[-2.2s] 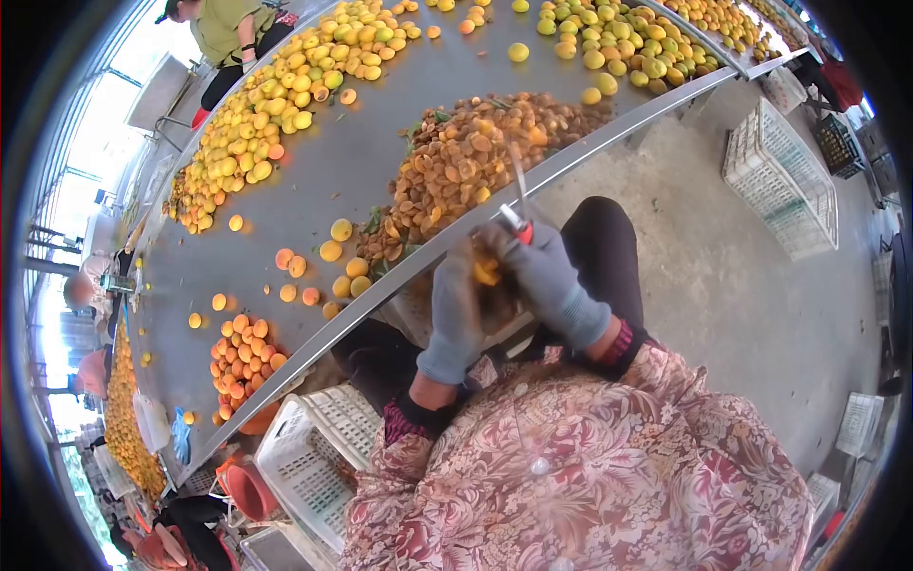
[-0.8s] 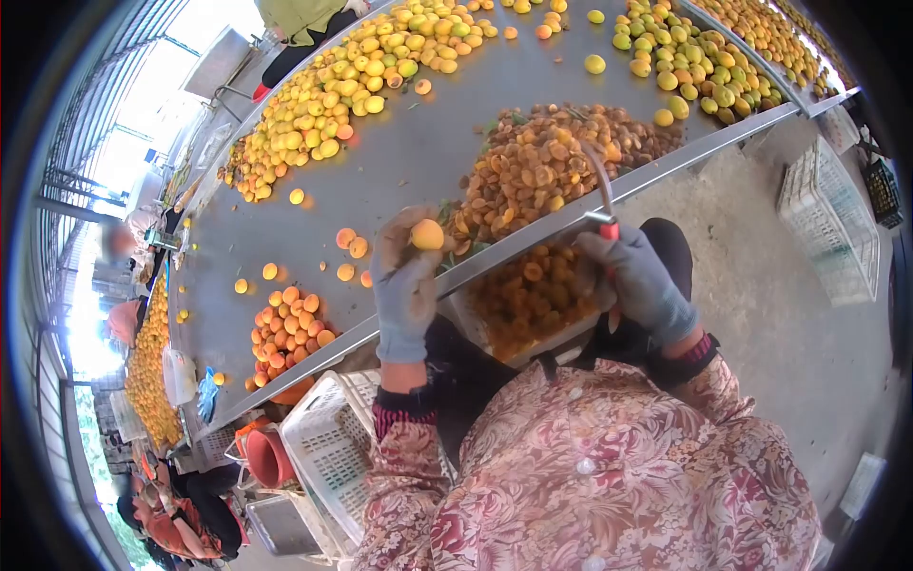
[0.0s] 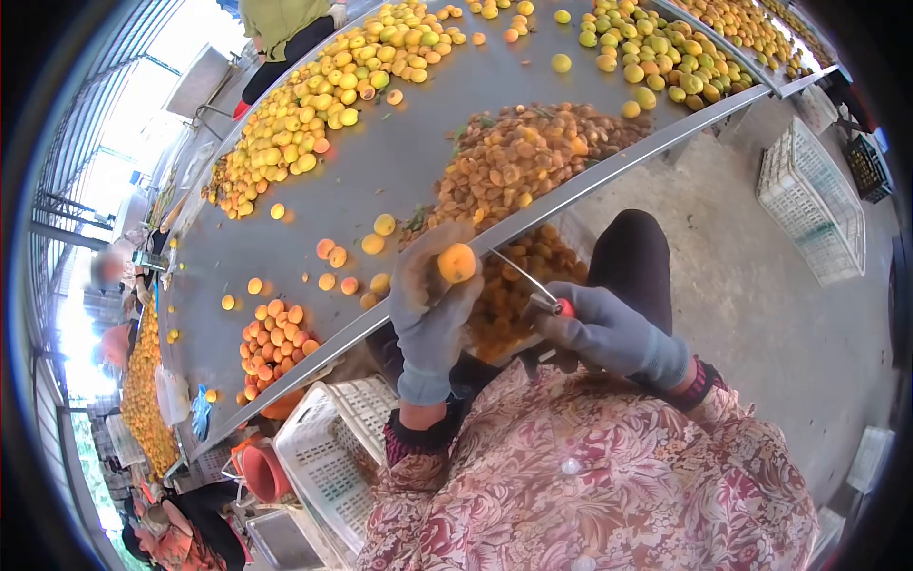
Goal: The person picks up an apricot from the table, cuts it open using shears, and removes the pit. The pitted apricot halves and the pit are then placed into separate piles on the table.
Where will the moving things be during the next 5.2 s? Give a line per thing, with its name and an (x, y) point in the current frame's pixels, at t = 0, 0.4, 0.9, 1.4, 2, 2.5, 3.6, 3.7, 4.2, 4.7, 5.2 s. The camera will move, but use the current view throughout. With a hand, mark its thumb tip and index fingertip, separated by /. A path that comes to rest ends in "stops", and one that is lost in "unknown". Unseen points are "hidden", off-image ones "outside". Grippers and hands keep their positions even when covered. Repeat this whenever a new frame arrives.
curved cutting tool with red handle: (553, 303) (548, 314) (541, 315) (529, 312) (517, 296) (524, 297) (537, 291) (536, 289) (526, 293) (516, 296) (516, 281)
orange apricot: (456, 263) (455, 259) (450, 268) (452, 267) (472, 257) (476, 255) (493, 254) (490, 252) (488, 251) (438, 248) (404, 245)
left hand: (478, 281)/(443, 229) (471, 276)/(448, 229) (467, 281)/(447, 241) (461, 282)/(458, 244) (453, 262)/(491, 232) (474, 263)/(491, 241) (482, 246)/(521, 246) (478, 245)/(522, 249) (465, 244)/(514, 256) (425, 240)/(474, 256) (400, 242)/(426, 252)
right hand: (543, 321)/(538, 327) (535, 336)/(540, 338) (525, 335)/(543, 329) (514, 334)/(541, 328) (500, 311)/(527, 315) (509, 313)/(519, 283) (515, 300)/(533, 298) (515, 297)/(532, 296) (524, 313)/(532, 303) (534, 321)/(530, 314) (495, 299)/(499, 297)

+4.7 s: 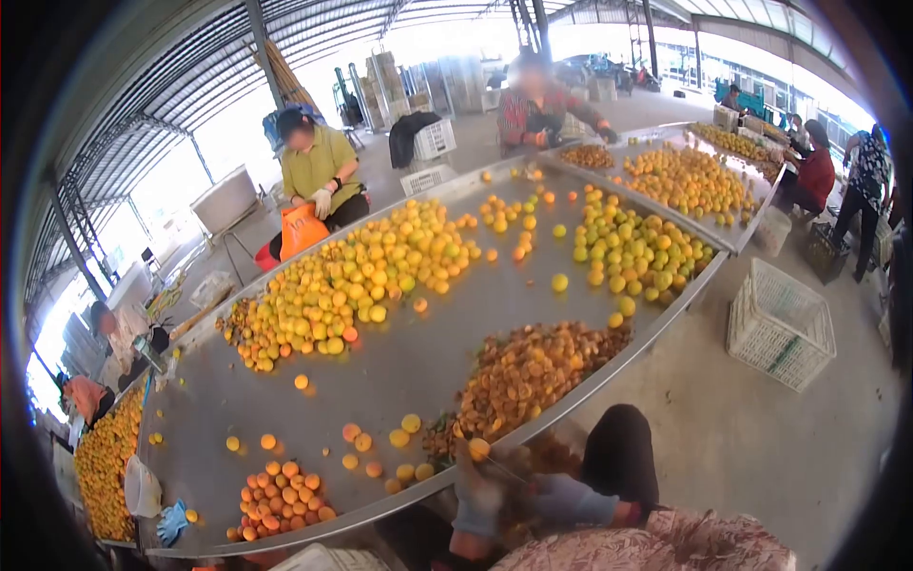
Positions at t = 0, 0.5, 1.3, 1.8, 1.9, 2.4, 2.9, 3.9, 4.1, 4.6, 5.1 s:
curved cutting tool with red handle: (528, 484) (532, 472) (525, 459) (522, 454) (523, 454) (523, 456) (525, 458) (526, 454) (525, 444) (531, 446) (528, 455)
orange apricot: (478, 450) (447, 445) (449, 450) (444, 449) (445, 450) (447, 450) (447, 450) (471, 455) (506, 464) (517, 472) (518, 478)
left hand: (461, 441)/(501, 455) (438, 441)/(458, 451) (440, 445)/(455, 453) (435, 443)/(455, 454) (434, 443)/(455, 454) (437, 444)/(455, 453) (437, 445)/(456, 452) (480, 457)/(476, 450) (516, 469)/(504, 454) (533, 476)/(511, 461) (532, 478)/(511, 465)
right hand: (543, 502)/(539, 497) (516, 486)/(518, 485) (512, 473)/(512, 476) (509, 467)/(504, 467) (510, 468)/(506, 470) (511, 472)/(506, 474) (512, 475)/(511, 473) (510, 457)/(501, 473) (518, 449)/(504, 467) (518, 450)/(513, 467) (521, 465)/(509, 475)

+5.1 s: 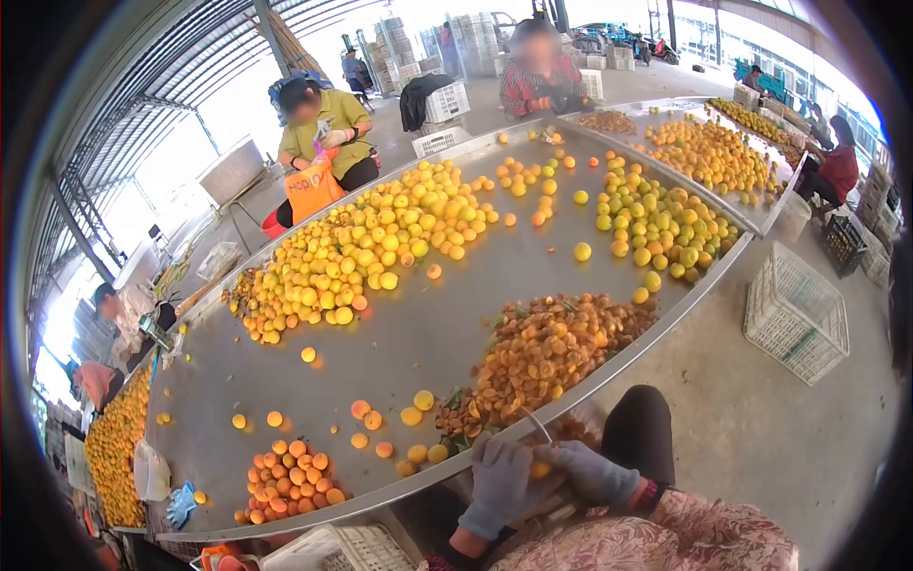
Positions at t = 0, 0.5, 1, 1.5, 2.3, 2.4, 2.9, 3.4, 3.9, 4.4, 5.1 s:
curved cutting tool with red handle: (551, 443) (555, 444) (552, 434) (586, 414) (669, 375) (682, 371) (622, 416) (570, 461) (566, 453) (600, 411) (595, 437)
orange apricot: (539, 468) (541, 472) (535, 472) (504, 439) (547, 442) (564, 446) (565, 444) (548, 443) (540, 445) (540, 438) (538, 464)
left hand: (555, 468)/(533, 454) (554, 483)/(526, 466) (558, 470)/(527, 464) (487, 438)/(521, 418) (525, 441)/(561, 421) (544, 440)/(578, 422) (549, 435)/(580, 424) (539, 438)/(557, 427) (528, 440)/(543, 426) (521, 435)/(541, 413) (547, 461)/(548, 445)
right hand: (543, 453)/(529, 463) (540, 448)/(531, 460) (536, 448)/(525, 468) (566, 427)/(550, 441) (651, 376)/(617, 371) (665, 368)/(626, 360) (606, 425)/(599, 432) (577, 475)/(579, 464) (576, 459)/(579, 451) (580, 427)/(574, 430) (576, 444)/(563, 455)

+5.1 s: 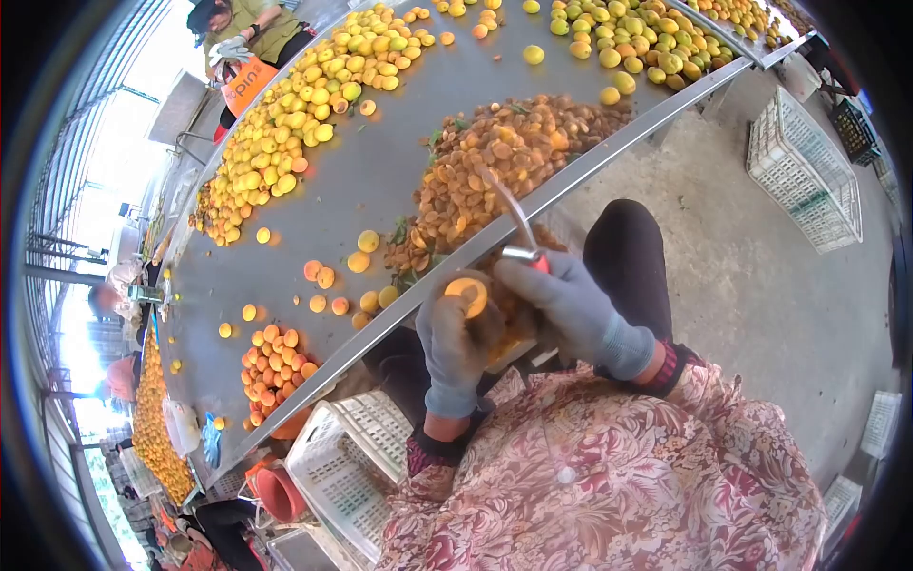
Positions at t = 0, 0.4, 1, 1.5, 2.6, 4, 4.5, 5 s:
curved cutting tool with red handle: (535, 256) (536, 264) (512, 269) (522, 269) (501, 284) (569, 177) (548, 222) (541, 322)
orange apricot: (465, 297) (474, 296) (485, 295) (493, 294) hidden hidden hidden hidden
yellow apricot: (369, 301) (369, 301) (369, 301) (369, 301) (369, 301) hidden (343, 264) (371, 285)
left hand: (474, 292)/(477, 271) (509, 296)/(498, 271) (486, 269)/(507, 272) (483, 270)/(506, 260) (474, 262)/(496, 260) (362, 290)/(357, 281) (343, 275)/(342, 258) (361, 323)/(349, 237)
right hand: (506, 266)/(494, 282) (510, 270)/(511, 286) (489, 283)/(508, 287) (492, 280)/(499, 287) (485, 293)/(490, 268) (543, 191)/(534, 182) (527, 237)/(514, 235) (526, 353)/(501, 349)

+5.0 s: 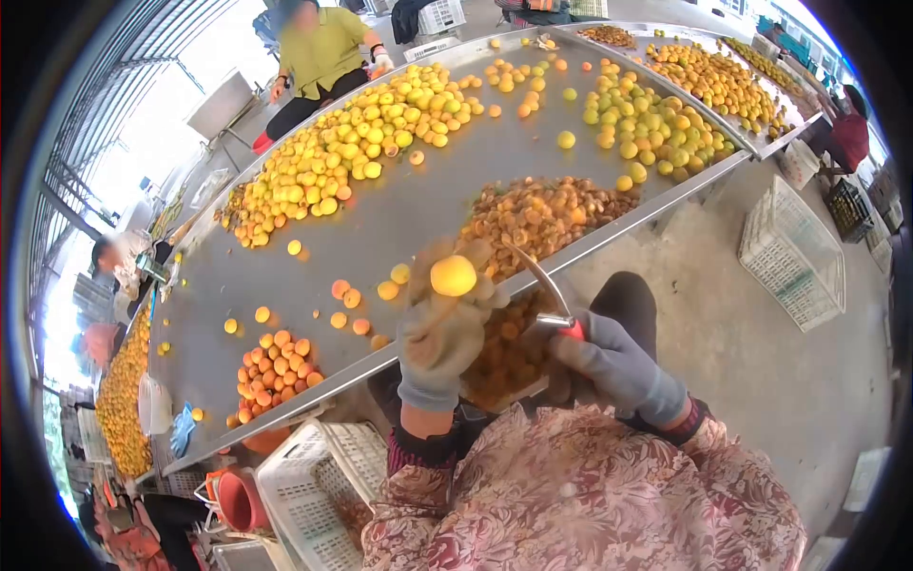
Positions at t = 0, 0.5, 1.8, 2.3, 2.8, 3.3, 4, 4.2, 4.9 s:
curved cutting tool with red handle: (569, 323) (551, 350) (527, 327) (535, 325) (537, 320) (537, 324) (515, 293) (514, 294) (523, 295)
yellow apricot: (452, 276) (453, 284) (466, 271) (471, 280) (474, 271) (473, 284) (464, 256) (469, 260) (485, 252)
left hand: (435, 304)/(440, 240) (428, 297)/(470, 260) (443, 286)/(471, 264) (449, 289)/(461, 266) (449, 279)/(485, 268) (471, 294)/(468, 273) (454, 261)/(465, 246) (458, 267)/(477, 256) (468, 255)/(499, 258)
right hand: (559, 340)/(535, 345) (541, 375)/(528, 368) (522, 343)/(525, 350) (527, 341)/(530, 349) (527, 329)/(527, 347) (530, 339)/(538, 350) (509, 321)/(509, 328) (500, 314)/(508, 325) (513, 312)/(524, 321)

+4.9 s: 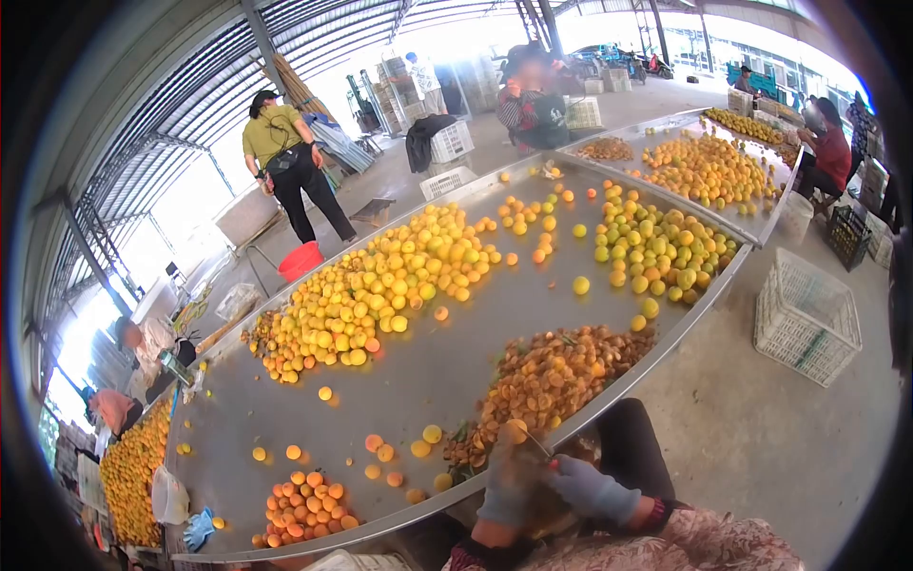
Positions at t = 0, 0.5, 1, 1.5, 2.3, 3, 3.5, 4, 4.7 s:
curved cutting tool with red handle: (549, 458) (557, 458) (559, 454) (563, 460) (563, 458) (573, 440) (569, 440) (569, 427) (580, 426)
yellow apricot: (514, 431) (526, 430) (534, 426) (546, 430) (549, 427) (550, 458) (554, 467) hidden hidden
left hand: (498, 431)/(526, 431) (512, 426)/(540, 423) (531, 430)/(544, 421) (528, 424)/(563, 429) (532, 421)/(566, 424) (567, 468)/(544, 437) (573, 466)/(545, 448) (555, 453)/(542, 429) (557, 443)/(552, 438)
right hand: (540, 476)/(550, 479) (554, 476)/(559, 468) (554, 471)/(560, 466) (558, 477)/(565, 471) (559, 472)/(564, 456) (566, 440)/(554, 464) (555, 437)/(552, 459) (561, 433)/(563, 450) (560, 418)/(555, 444)

